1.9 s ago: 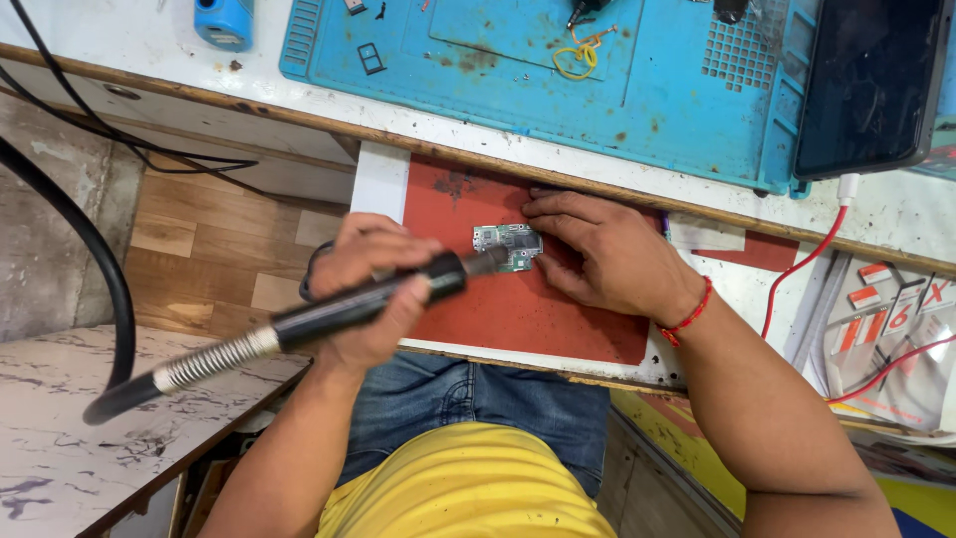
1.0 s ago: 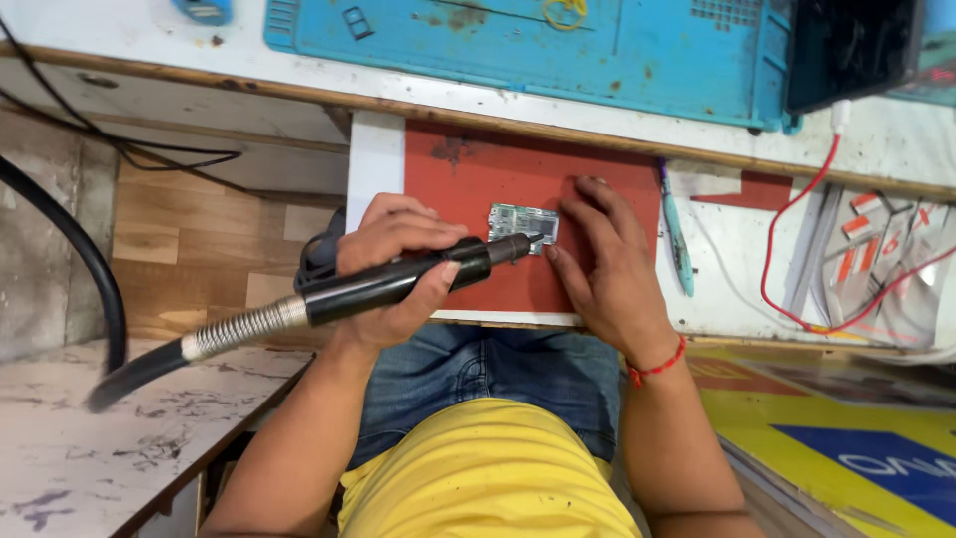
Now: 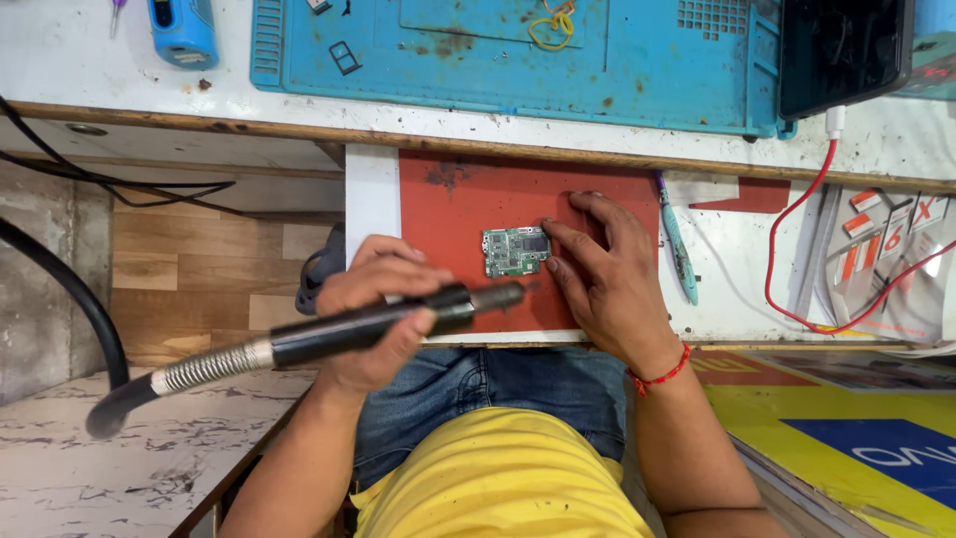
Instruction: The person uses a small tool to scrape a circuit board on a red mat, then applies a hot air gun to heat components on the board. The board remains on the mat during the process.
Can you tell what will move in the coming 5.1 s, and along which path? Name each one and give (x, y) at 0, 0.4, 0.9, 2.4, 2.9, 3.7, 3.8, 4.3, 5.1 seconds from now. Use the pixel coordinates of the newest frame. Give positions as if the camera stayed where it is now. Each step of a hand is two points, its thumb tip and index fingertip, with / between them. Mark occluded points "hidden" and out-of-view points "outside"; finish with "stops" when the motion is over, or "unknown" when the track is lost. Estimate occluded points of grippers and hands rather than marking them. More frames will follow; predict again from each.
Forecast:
black hot air gun: (358, 329) (349, 310) (372, 321) (369, 323) (356, 317) (372, 328) (350, 309) (355, 308) (367, 316)
small green circuit board: (515, 251) (516, 248) (511, 243) (514, 236) (513, 242) (512, 242) (512, 246) (528, 232) (509, 231)
left hand: (431, 312)/(430, 283) (435, 295)/(430, 266) (444, 298)/(436, 270) (435, 294)/(428, 266) (437, 286)/(428, 258) (448, 302)/(440, 270) (431, 284)/(420, 255) (435, 289)/(429, 261) (438, 291)/(428, 260)

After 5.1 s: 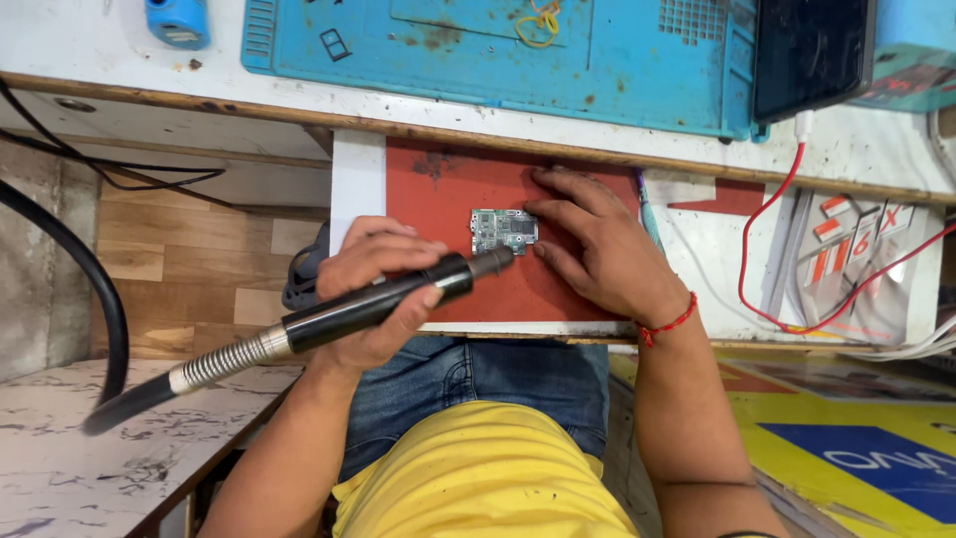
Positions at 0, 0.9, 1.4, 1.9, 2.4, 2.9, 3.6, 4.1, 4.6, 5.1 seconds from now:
left hand: (432, 284)/(424, 254) (447, 292)/(436, 258) (439, 292)/(433, 263) (448, 296)/(438, 261) (432, 278)/(424, 244) (432, 274)/(426, 243) (435, 272)/(425, 246) (437, 284)/(426, 254) (428, 287)/(422, 261) (432, 276)/(422, 245)

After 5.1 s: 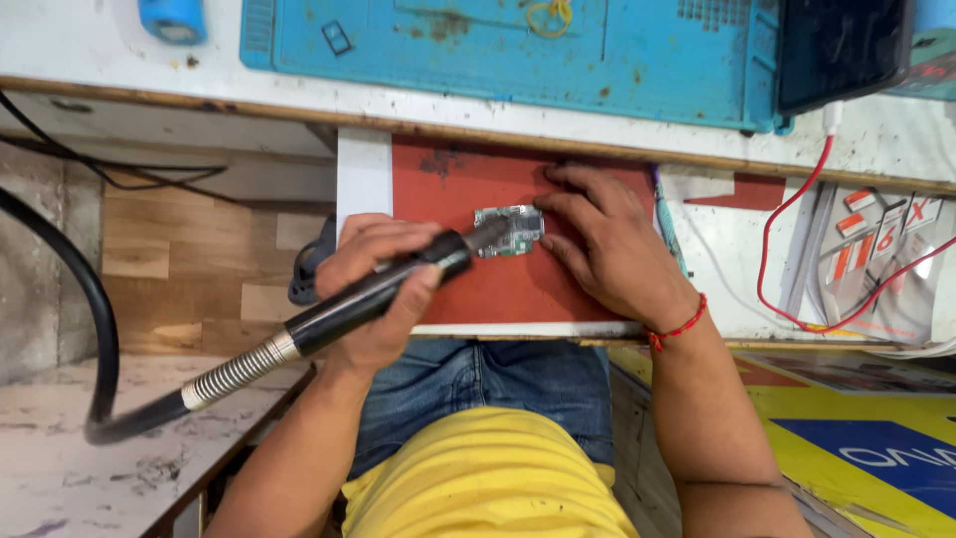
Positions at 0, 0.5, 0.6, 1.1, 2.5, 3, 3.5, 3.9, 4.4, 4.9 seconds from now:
black hot air gun: (361, 302) (357, 303) (379, 313) (377, 319) (373, 316) (346, 306) (345, 302) (350, 308) (350, 304) (358, 303)
left hand: (440, 276)/(429, 244) (439, 276)/(428, 246) (450, 289)/(441, 256) (446, 290)/(438, 259) (444, 285)/(434, 255) (418, 271)/(409, 242) (426, 275)/(417, 250) (418, 271)/(412, 245) (421, 266)/(414, 240) (430, 271)/(423, 245)
right hand: (548, 245)/(542, 203) (547, 244)/(540, 201) (547, 243)/(539, 200) (547, 243)/(541, 199) (546, 241)/(537, 200) (551, 234)/(542, 192) (543, 252)/(540, 181) (541, 248)/(535, 189) (544, 254)/(536, 201) (544, 256)/(538, 199)

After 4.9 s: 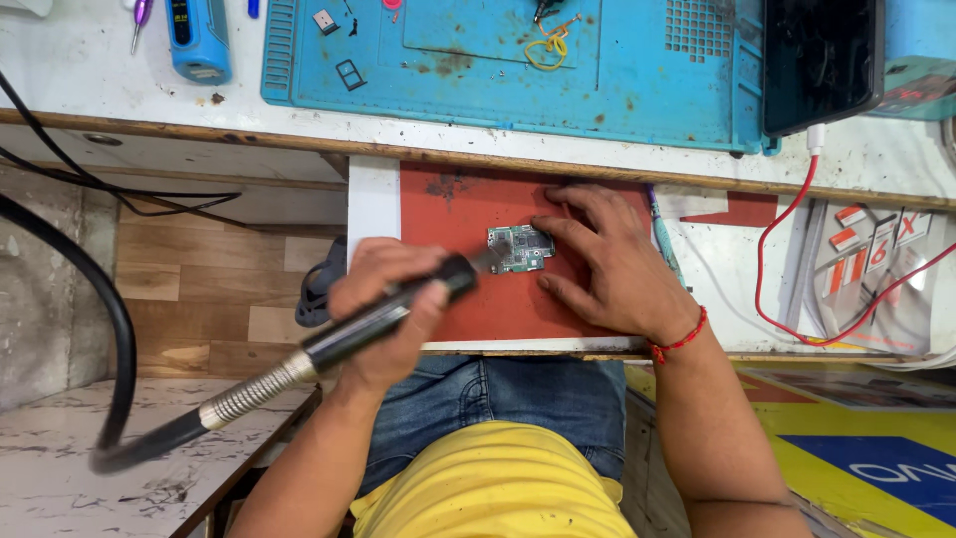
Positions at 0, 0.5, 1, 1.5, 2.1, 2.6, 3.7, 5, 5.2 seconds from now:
right hand: (548, 275)/(541, 221) (549, 262)/(536, 224) (545, 263)/(520, 222) (540, 263)/(522, 219) (544, 259)/(526, 220) (543, 255)/(526, 220) (539, 257)/(523, 222) (541, 266)/(523, 219) (535, 279)/(512, 223)

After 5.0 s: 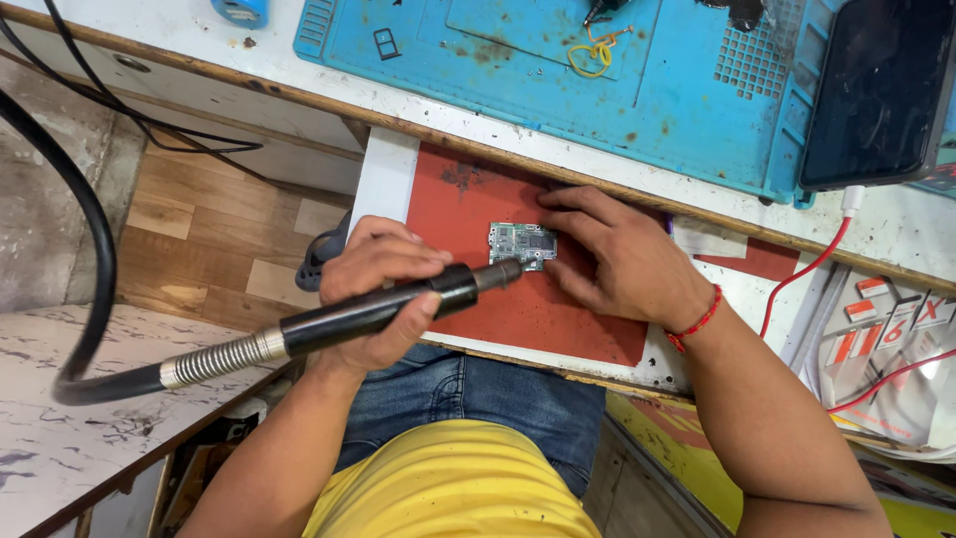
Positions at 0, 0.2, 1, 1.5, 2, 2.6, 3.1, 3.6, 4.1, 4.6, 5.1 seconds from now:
black hot air gun: (363, 314) (367, 313) (349, 291) (355, 294) (362, 315) (350, 304) (351, 299) (364, 310) (371, 321) (362, 308) (340, 294)

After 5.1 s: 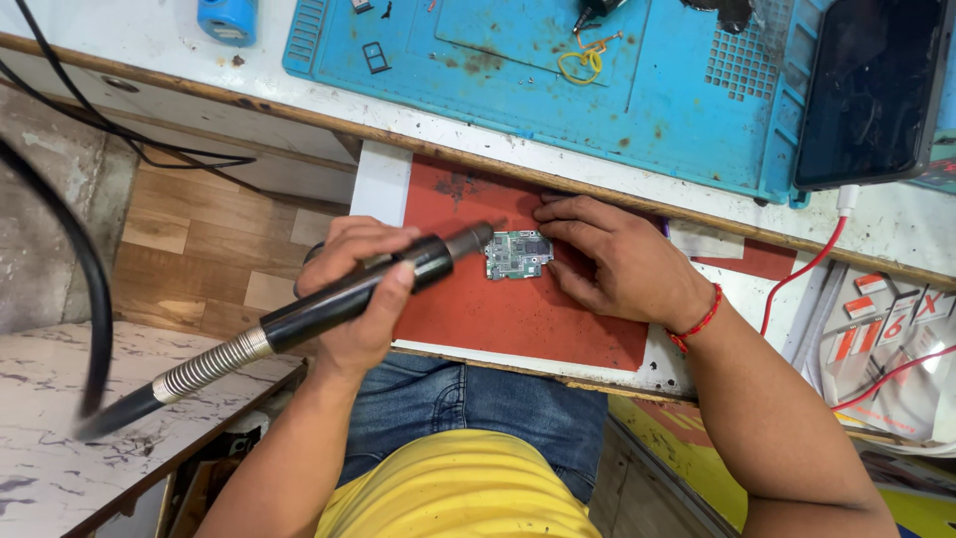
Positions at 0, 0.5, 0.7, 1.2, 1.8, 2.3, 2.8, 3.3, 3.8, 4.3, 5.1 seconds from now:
black hot air gun: (341, 300) (350, 310) (341, 306) (342, 320) (327, 301) (346, 309) (349, 304) (354, 311) (361, 310) (372, 321) (364, 313)
left hand: (423, 278)/(416, 257) (422, 285)/(419, 262) (420, 280)/(416, 258) (409, 282)/(408, 261) (403, 275)/(401, 256) (425, 292)/(422, 268) (431, 287)/(425, 257) (434, 296)/(429, 274) (435, 294)/(430, 268) (442, 298)/(437, 269) (436, 291)/(433, 263)

